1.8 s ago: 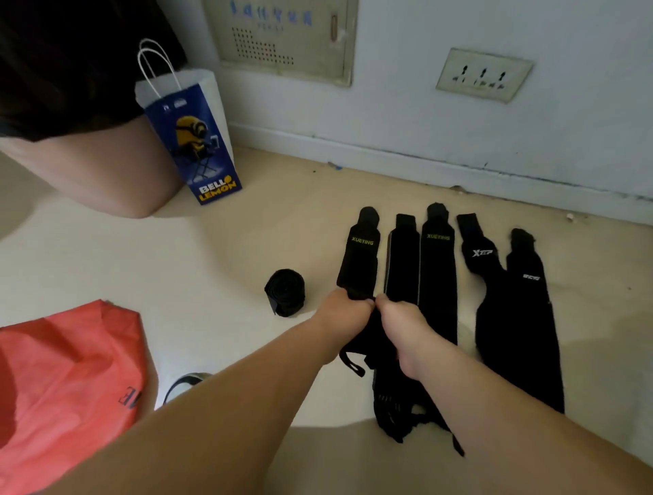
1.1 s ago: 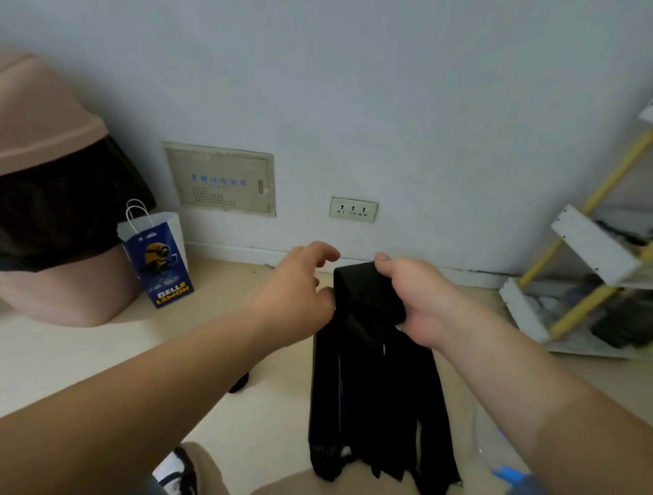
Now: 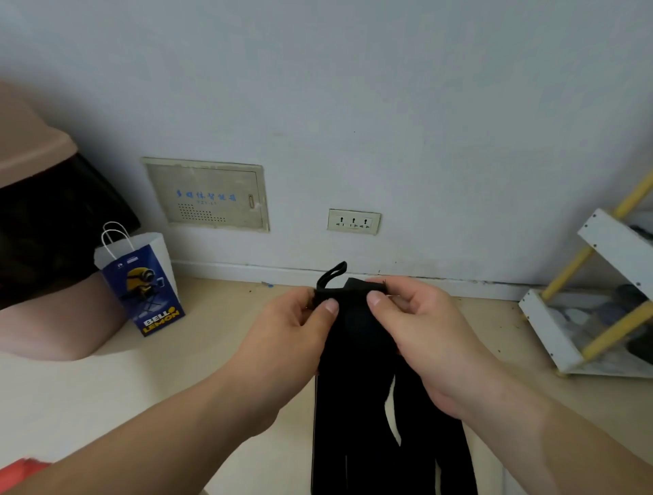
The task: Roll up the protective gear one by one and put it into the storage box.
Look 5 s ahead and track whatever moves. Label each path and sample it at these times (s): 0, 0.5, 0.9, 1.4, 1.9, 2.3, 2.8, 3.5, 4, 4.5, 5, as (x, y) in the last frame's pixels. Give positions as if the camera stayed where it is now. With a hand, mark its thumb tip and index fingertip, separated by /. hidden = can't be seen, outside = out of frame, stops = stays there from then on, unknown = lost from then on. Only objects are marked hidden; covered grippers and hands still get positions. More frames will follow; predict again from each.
black wrist wrap with yellow lettering: (354, 332) (348, 340) (348, 352) (348, 351) (350, 352) (348, 351) (334, 360) (343, 354) (341, 355) (349, 362) (345, 346)
left hand: (330, 298)/(347, 306) (330, 306)/(348, 287) (333, 310)/(364, 301) (331, 310)/(351, 308) (336, 297)/(347, 306) (340, 321)/(355, 302) (331, 311)/(350, 308) (327, 309)/(333, 305) (329, 305)/(339, 307) (365, 334)/(358, 303) (329, 304)/(338, 299)
right hand: (372, 294)/(355, 289) (367, 293)/(354, 306) (359, 293)/(348, 314) (350, 301)/(346, 308) (360, 304)/(356, 306) (356, 310)/(351, 305) (353, 285)/(331, 302) (346, 299)/(340, 299) (342, 305)/(344, 297) (347, 295)/(360, 307) (358, 315)/(349, 305)

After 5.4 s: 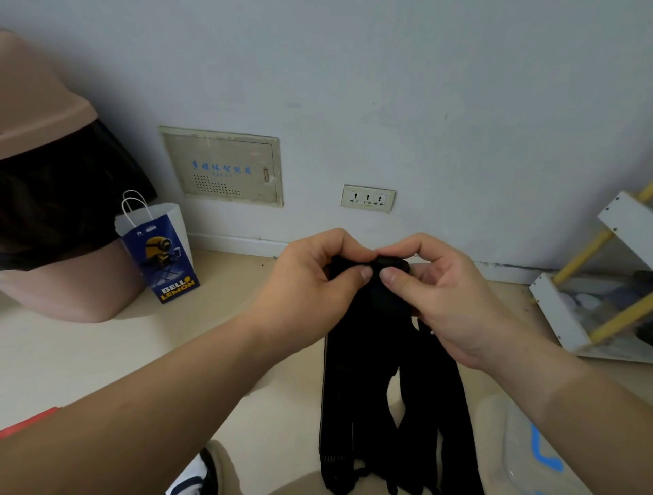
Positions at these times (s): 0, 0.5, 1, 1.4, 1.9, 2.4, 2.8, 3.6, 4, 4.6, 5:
black wrist wrap with yellow lettering: (372, 301) (368, 306) (362, 307) (369, 300) (365, 303) (364, 286) (363, 293) (372, 282) (360, 282) (363, 285) (364, 289)
left hand: (362, 273)/(367, 271) (356, 260)/(378, 280) (357, 274)/(367, 280) (371, 277)/(370, 265) (361, 254)/(370, 273) (365, 270)/(362, 247) (358, 243)/(362, 267) (363, 254)/(371, 237) (358, 237)/(369, 253) (379, 275)/(362, 239) (359, 235)/(366, 261)
right hand: (383, 273)/(381, 260) (386, 276)/(377, 266) (373, 283)/(371, 263) (383, 271)/(365, 255) (378, 281)/(371, 265) (373, 267)/(365, 253) (366, 273)/(363, 249) (389, 228)/(351, 260) (365, 261)/(364, 261) (382, 241)/(357, 258) (366, 276)/(367, 251)

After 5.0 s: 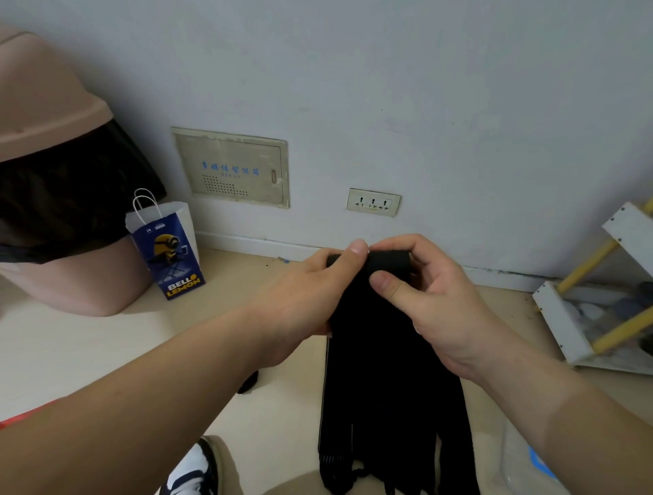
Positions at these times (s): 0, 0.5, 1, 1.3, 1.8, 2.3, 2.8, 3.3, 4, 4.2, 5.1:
black wrist wrap with yellow lettering: (367, 291) (383, 278) (380, 277) (379, 277) (368, 280) (368, 280) (364, 274) (368, 283) (396, 268) (391, 266) (360, 268)
left hand: (365, 238)/(370, 264) (387, 241)/(381, 242) (383, 268)/(387, 236) (377, 277)/(371, 245) (359, 238)/(363, 252) (369, 256)/(359, 240) (367, 242)/(363, 254) (352, 237)/(357, 260) (376, 289)/(356, 301) (366, 284)/(349, 285) (374, 243)/(343, 248)
right hand: (370, 278)/(371, 255) (405, 227)/(364, 244) (393, 225)/(356, 256) (387, 247)/(377, 247) (366, 281)/(374, 247) (384, 239)/(356, 266) (370, 274)/(365, 255) (378, 248)/(355, 266) (416, 232)/(395, 243) (406, 236)/(393, 241) (338, 290)/(361, 259)

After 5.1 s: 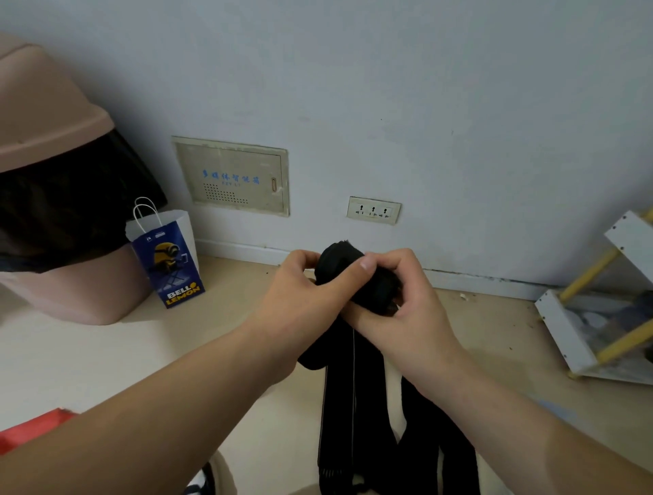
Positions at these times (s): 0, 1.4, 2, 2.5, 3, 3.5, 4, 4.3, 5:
black wrist wrap with yellow lettering: (359, 281) (392, 294) (403, 302) (405, 305) (404, 305) (386, 329) (371, 409) (307, 423) (242, 404)
left hand: (372, 256)/(342, 259) (361, 284)/(368, 290) (355, 280)/(403, 287) (332, 261)/(392, 288) (322, 264)/(347, 288) (363, 351)/(362, 315) (385, 416)/(377, 399) (328, 430)/(308, 421) (252, 410)/(231, 395)
right hand: (336, 303)/(360, 272) (371, 301)/(385, 275) (378, 285)/(408, 282) (375, 299)/(397, 284) (400, 308)/(395, 300) (379, 330)/(373, 318) (374, 356)/(355, 387) (355, 385)/(364, 388) (305, 405)/(305, 414)

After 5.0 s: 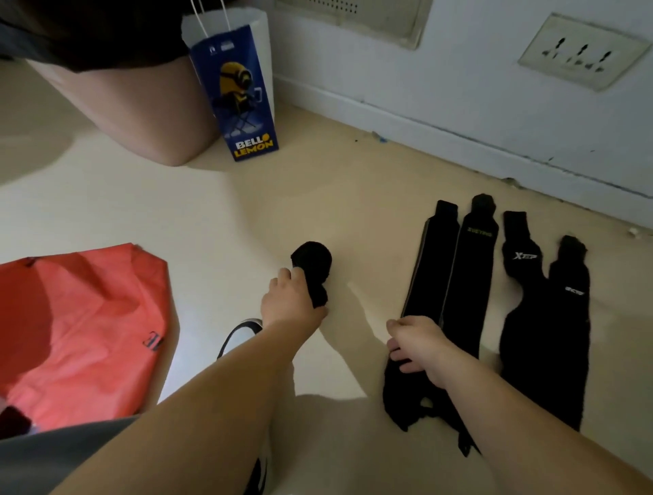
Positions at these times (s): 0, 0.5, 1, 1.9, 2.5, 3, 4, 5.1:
black wrist wrap with yellow lettering: (311, 292) (310, 306) stops
black wrist wrap with gray stripes: (425, 296) (425, 296) (432, 314) (483, 294) outside outside outside outside
left hand: (323, 305)/(302, 282) (392, 350)/(380, 334) (433, 351)/(425, 352) (515, 255)/(522, 265) unknown
right hand: (390, 320)/(389, 330) (431, 360)/(430, 347) (443, 365)/(441, 351) (501, 231)/(477, 250) outside outside unknown

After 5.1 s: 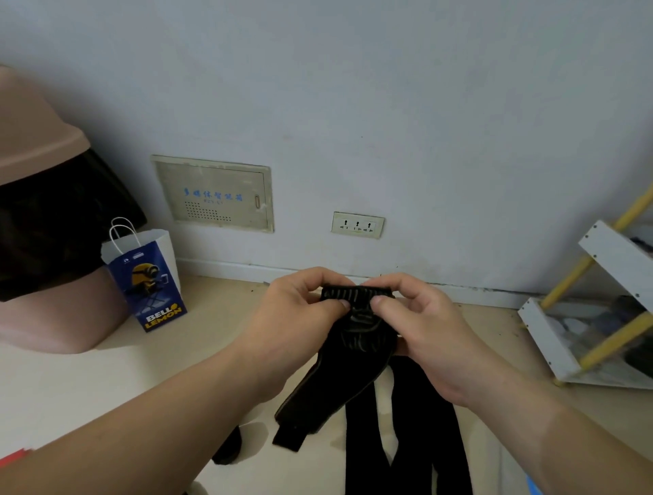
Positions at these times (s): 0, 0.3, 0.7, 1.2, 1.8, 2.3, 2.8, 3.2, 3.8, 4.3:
black wrist wrap with gray stripes: (347, 352) (362, 366) (359, 364) (354, 363) (361, 347) (338, 370) (349, 357) (336, 363) (346, 353) (350, 345)
left hand: (340, 305)/(355, 298) (347, 308)/(365, 299) (352, 293)/(370, 313) (341, 294)/(348, 292) (338, 285)/(365, 320) (340, 291)/(346, 301) (340, 294)/(351, 327) (344, 305)/(345, 299) (340, 285)/(355, 309) (349, 308)/(350, 290)
right hand: (370, 299)/(358, 291) (373, 305)/(370, 298) (372, 299)/(362, 297) (368, 286)/(349, 293) (374, 296)/(359, 291) (365, 285)/(333, 312) (358, 300)/(351, 304) (359, 291)/(330, 316) (351, 318)/(348, 293) (358, 284)/(333, 297)

